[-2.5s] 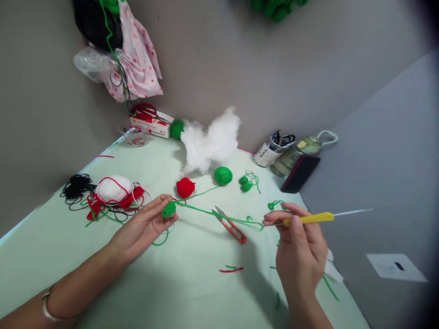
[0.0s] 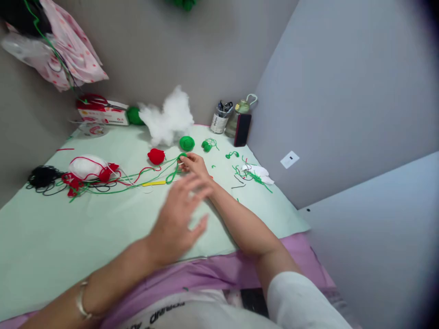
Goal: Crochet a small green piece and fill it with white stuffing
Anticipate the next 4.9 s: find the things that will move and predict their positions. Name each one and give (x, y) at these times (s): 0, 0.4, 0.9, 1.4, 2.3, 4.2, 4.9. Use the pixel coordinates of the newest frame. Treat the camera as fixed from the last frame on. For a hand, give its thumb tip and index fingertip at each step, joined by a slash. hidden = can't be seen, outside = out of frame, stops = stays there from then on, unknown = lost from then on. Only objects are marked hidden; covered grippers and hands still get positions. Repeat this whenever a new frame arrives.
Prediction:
small green crocheted piece: (182, 158) (181, 159) (179, 159) (172, 166) (167, 172) (168, 167) (170, 180)
left hand: (206, 213)/(212, 192) (255, 258)/(263, 246) (239, 249)/(243, 248) (169, 169)/(172, 164) (160, 164)/(162, 157) (166, 166)/(165, 159) (166, 167)/(166, 159)
right hand: (177, 155)/(181, 158) (176, 157)/(181, 160) (174, 157)/(178, 161) (166, 160)/(170, 170) (166, 163)/(169, 167) (171, 170)/(170, 175) (169, 158)/(173, 159)

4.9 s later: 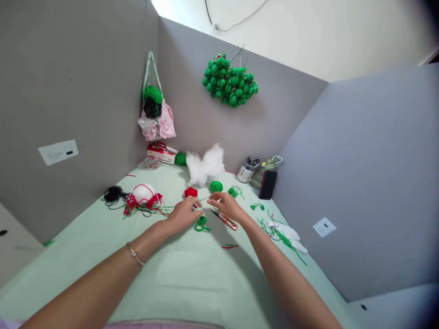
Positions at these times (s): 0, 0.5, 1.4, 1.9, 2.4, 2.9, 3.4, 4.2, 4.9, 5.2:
small green crocheted piece: (202, 220) (202, 220) (202, 220) (202, 220) (202, 220) (202, 220) (202, 220) (200, 219) (201, 213) (198, 207)
small tuft of white stuffing: hidden hidden (171, 149) (173, 153) (182, 171) (180, 169) (175, 182) (180, 200) (187, 229) (189, 208)
large pile of white stuffing: (206, 166) (203, 162) (207, 162) (200, 161) (200, 161) (200, 161) (196, 166) (205, 165) stops
left hand: (204, 207)/(203, 200) (199, 172)/(197, 168) (170, 140)/(170, 141) (170, 144)/(173, 146) (182, 166)/(185, 166) (184, 167)/(184, 165) (183, 177)/(185, 177) (189, 178)/(189, 194) (203, 213)/(202, 214) (196, 208)/(193, 206)
right hand: (208, 200)/(209, 201) (199, 175)/(201, 169) (200, 178)/(202, 173) (198, 155)/(198, 149) (190, 164)/(190, 165) (186, 163)/(186, 163) (204, 145)/(203, 146) (204, 218)/(193, 216) (203, 210)/(202, 202) (197, 214)/(196, 221)

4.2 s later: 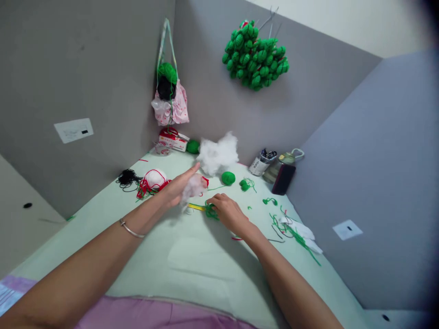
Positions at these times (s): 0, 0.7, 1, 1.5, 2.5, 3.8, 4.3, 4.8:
small green crocheted piece: (210, 209) (213, 204) (210, 197) (212, 199) (210, 209) (217, 202) hidden hidden
small tuft of white stuffing: (193, 189) (199, 218) (201, 198) (202, 203) (211, 199) (208, 197) (212, 211) (209, 209)
left hand: (204, 166)/(203, 183) (216, 204)/(215, 204) (209, 198)/(206, 196) (210, 202)/(206, 201) (214, 207)/(216, 198) (215, 193)/(210, 192) (218, 206)/(214, 200) (210, 203)/(207, 201)
right hand: (216, 208)/(205, 206) (217, 201)/(216, 192) (210, 205)/(208, 212) (216, 200)/(218, 201) (214, 206)/(220, 214) (219, 200)/(224, 210) (218, 206)/(221, 213) (216, 205)/(215, 212)

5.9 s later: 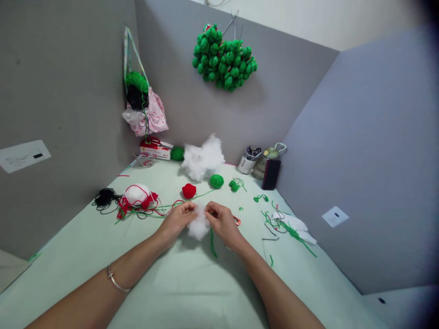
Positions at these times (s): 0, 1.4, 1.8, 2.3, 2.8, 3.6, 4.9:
small tuft of white stuffing: (199, 223) (200, 225) (193, 234) (200, 230) (196, 231) (193, 231) (193, 229)
right hand: (206, 215)/(206, 218) (204, 212)/(212, 219) (201, 222)/(205, 226) (204, 212)/(211, 219) (201, 217)/(209, 223) (200, 220)/(209, 224) (200, 220)/(202, 228)

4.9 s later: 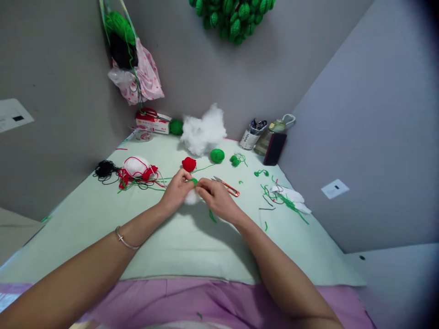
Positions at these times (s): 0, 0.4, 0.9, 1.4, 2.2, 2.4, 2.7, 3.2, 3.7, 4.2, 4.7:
small green crocheted piece: (193, 182) (196, 178) (198, 181) (198, 183) (197, 180) (196, 180) (202, 178) (198, 180) (199, 180) (194, 177) (199, 178)
small tuft of white stuffing: (192, 196) (189, 193) (190, 191) (195, 196) (196, 194) (197, 195) (201, 191) (195, 192) stops
right hand: (199, 189)/(201, 195) (204, 178)/(212, 187) (200, 188)/(207, 191) (202, 188)/(204, 192) (202, 185)/(205, 192) (200, 184)/(204, 191) (205, 182)/(210, 188) (202, 187)/(206, 190) (205, 185)/(205, 189) (207, 179)/(213, 187) (200, 183)/(207, 190)

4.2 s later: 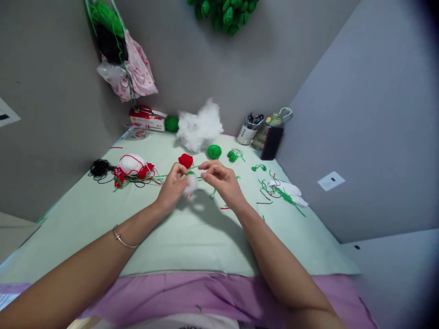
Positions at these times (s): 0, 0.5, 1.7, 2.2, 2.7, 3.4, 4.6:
right hand: (202, 174)/(209, 182) (196, 179)/(203, 186) (195, 187)/(198, 188) (200, 177)/(205, 183) (196, 183)/(198, 189) (198, 179)/(205, 187) (201, 179)/(205, 186)

